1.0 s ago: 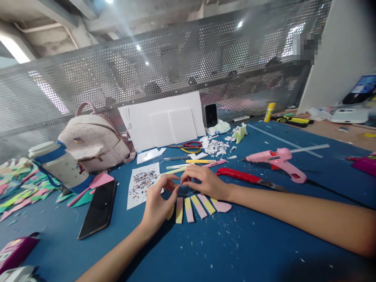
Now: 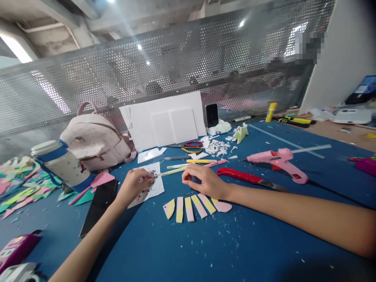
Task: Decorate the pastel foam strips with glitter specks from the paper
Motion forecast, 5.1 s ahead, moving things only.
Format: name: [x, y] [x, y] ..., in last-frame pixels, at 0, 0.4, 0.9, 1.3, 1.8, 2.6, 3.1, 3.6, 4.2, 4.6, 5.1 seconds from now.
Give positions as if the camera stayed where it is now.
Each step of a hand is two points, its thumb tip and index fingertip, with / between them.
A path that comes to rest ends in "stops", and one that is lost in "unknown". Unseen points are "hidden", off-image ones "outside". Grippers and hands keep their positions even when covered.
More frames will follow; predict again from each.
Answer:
left hand: [152, 178]/[154, 180] [155, 179]/[157, 181] [154, 180]/[157, 182] [154, 179]/[155, 181] [154, 179]/[156, 180] [154, 177]/[154, 179] [173, 186]/[172, 188] [178, 190]/[176, 184] stops

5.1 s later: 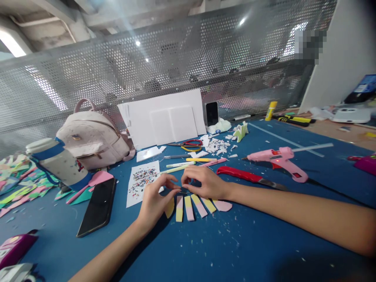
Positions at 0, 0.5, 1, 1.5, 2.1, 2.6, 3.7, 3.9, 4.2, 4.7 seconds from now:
left hand: [178, 189]/[177, 183] [178, 189]/[178, 183] [179, 190]/[179, 185] [180, 191]/[180, 186] [180, 191]/[177, 182] [180, 192]/[178, 181] [179, 190]/[178, 187] [179, 190]/[179, 189] [178, 191]/[180, 191] [179, 196]/[186, 203]

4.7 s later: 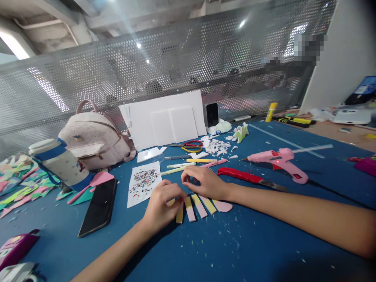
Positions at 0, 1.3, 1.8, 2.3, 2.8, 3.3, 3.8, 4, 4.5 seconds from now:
left hand: [179, 197]/[187, 203] [178, 198]/[186, 203] [174, 192]/[180, 195] [177, 190]/[181, 192] [180, 189]/[180, 185] [180, 188]/[179, 182] stops

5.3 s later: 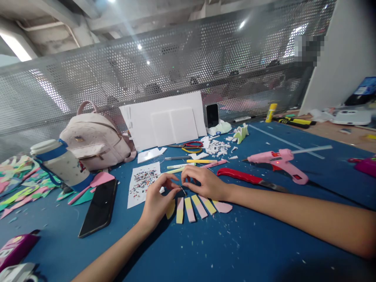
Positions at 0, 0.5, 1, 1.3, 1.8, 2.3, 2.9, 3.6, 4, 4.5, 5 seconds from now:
left hand: [178, 188]/[178, 181] [178, 188]/[176, 182] [178, 187]/[176, 179] [178, 187]/[176, 178] [178, 187]/[175, 174] stops

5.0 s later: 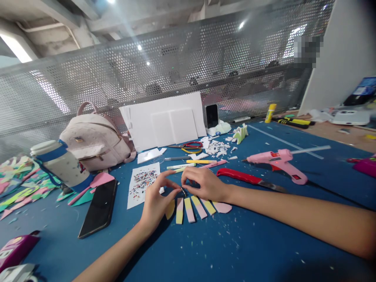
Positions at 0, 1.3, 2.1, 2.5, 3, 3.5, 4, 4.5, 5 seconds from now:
left hand: [179, 189]/[176, 172] [179, 186]/[181, 189] [178, 188]/[182, 188] [178, 185]/[180, 190] stops

